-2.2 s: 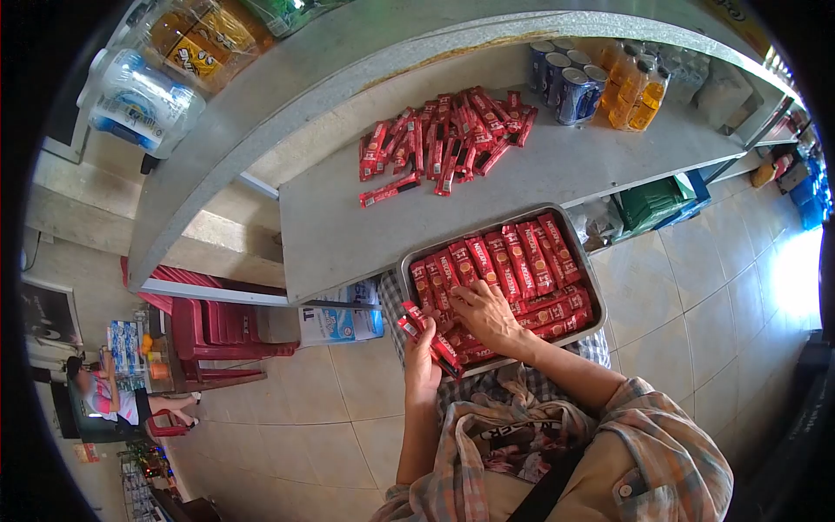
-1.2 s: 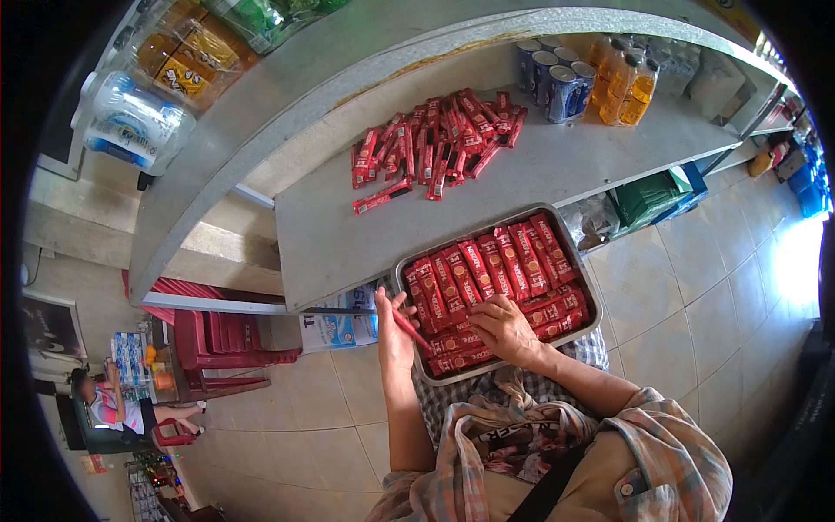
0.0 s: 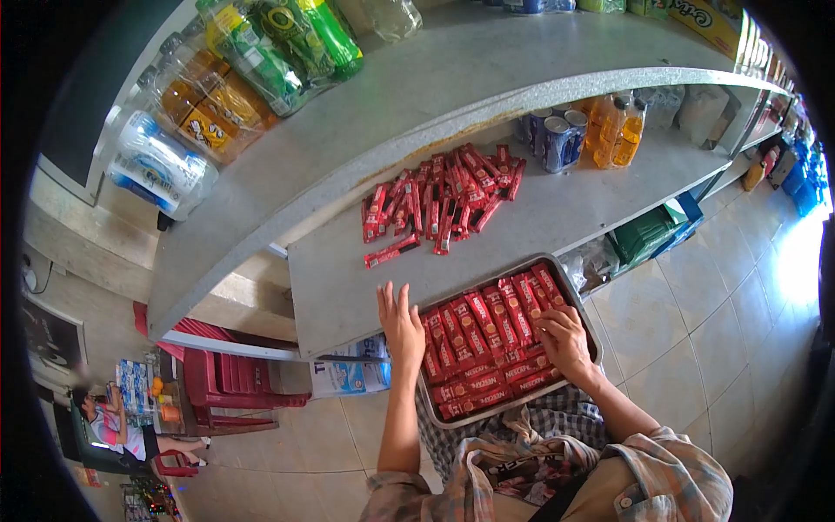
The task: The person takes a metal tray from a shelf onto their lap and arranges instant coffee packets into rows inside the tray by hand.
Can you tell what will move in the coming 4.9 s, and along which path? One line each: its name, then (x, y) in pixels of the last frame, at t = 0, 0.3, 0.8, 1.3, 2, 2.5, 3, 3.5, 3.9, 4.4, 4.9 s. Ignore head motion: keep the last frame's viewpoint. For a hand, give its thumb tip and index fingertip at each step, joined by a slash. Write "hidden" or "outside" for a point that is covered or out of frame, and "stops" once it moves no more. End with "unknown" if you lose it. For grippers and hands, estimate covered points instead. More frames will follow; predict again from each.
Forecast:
bunch of red coffee packets: (380, 211) (380, 211) (393, 223) (404, 233) (478, 398) (480, 423) (454, 388) (398, 405) (409, 403) stops
red coffee stick packet: hidden hidden hidden hidden hidden hidden hidden (500, 374) (454, 340) (442, 338) (440, 344)
left hand: (414, 308)/(405, 286) (391, 265)/(393, 241) (394, 197)/(377, 186) (415, 222)/(392, 206) (494, 410)/(504, 386) (499, 414)/(512, 385) (471, 381)/(464, 366) (404, 398)/(398, 388) (413, 395)/(406, 385) stops
right hand: (541, 332)/(541, 324) (556, 334)/(555, 327) (555, 331)/(555, 323) (554, 333)/(553, 324) (500, 357)/(494, 316) (512, 360)/(478, 359) (491, 389)/(485, 372) (492, 383)/(496, 351) (455, 357)/(461, 319) (443, 375)/(437, 344) (449, 357)/(436, 341)

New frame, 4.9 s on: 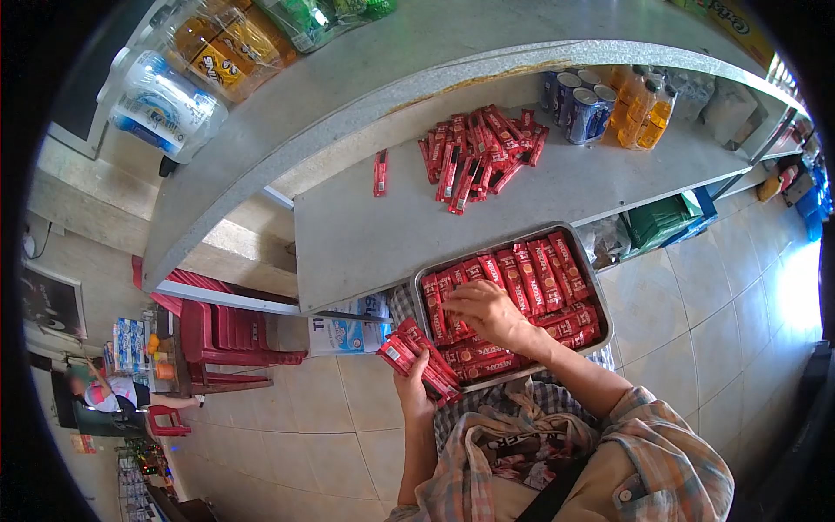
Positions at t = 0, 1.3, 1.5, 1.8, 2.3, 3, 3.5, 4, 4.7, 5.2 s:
bunch of red coffee packets: (420, 361) (437, 359) (440, 363) (435, 357) (432, 365) (418, 373) (430, 366) (416, 366) (410, 367) (432, 366)
red coffee stick packet: hidden (463, 336) (466, 331) (480, 296) stops
red coffee stick packet: hidden hidden hidden hidden (444, 343) (460, 346) (468, 342) hidden hidden hidden
red coffee stick packet: hidden hidden hidden hidden hidden hidden hidden (451, 345) (469, 342) hidden
red coffee stick packet with black stripe: hidden hidden hidden hidden hidden hidden hidden hidden (409, 359) (437, 344)
left hand: (424, 353)/(415, 343) (446, 346)/(433, 332) (450, 348)/(437, 332) (442, 348)/(429, 334) (434, 348)/(423, 336) (422, 359)/(409, 347) (439, 354)/(422, 340) (420, 349)/(410, 338) (407, 352)/(403, 346) (426, 349)/(429, 330)
right hand: (459, 319)/(448, 300) (469, 346)/(468, 336) (473, 341)/(476, 332) (483, 299)/(485, 276) (464, 362)/(458, 346) (487, 350)/(480, 337) (492, 344)/(487, 337) (478, 366)/(473, 351) (497, 364)/(486, 350) (481, 372)/(481, 364)

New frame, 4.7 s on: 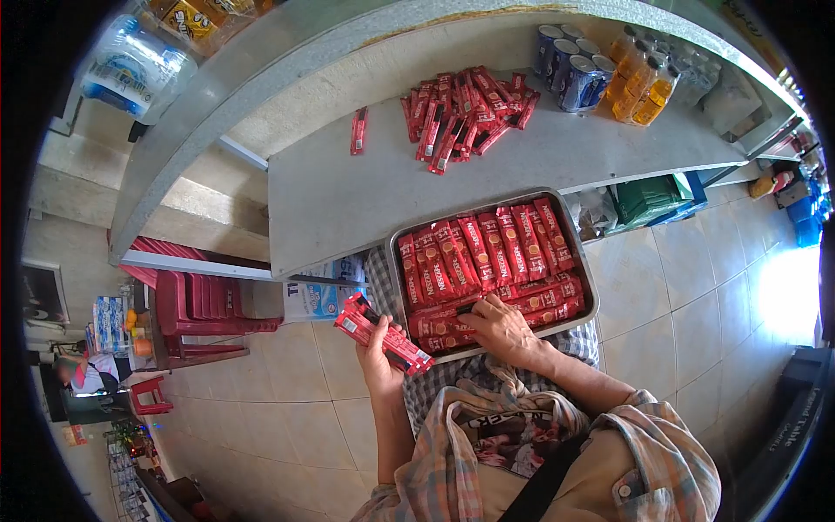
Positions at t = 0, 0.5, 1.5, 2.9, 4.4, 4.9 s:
bunch of red coffee packets: (384, 335) (407, 334) (379, 333) (437, 327) (445, 323) (445, 320)
red coffee stick packet with black stripe: (382, 326) (412, 311) (449, 312) hidden hidden hidden
left hand: (380, 319)/(376, 313) (400, 316)/(404, 295) (370, 315)/(366, 310) (441, 302)/(442, 290) (453, 308)/(454, 297) (456, 306)/(456, 296)
right hand: (476, 334)/(464, 319) (459, 343)/(459, 333) (472, 331)/(465, 322) (559, 289)/(553, 277) (551, 285)/(550, 277) (553, 295)/(554, 289)

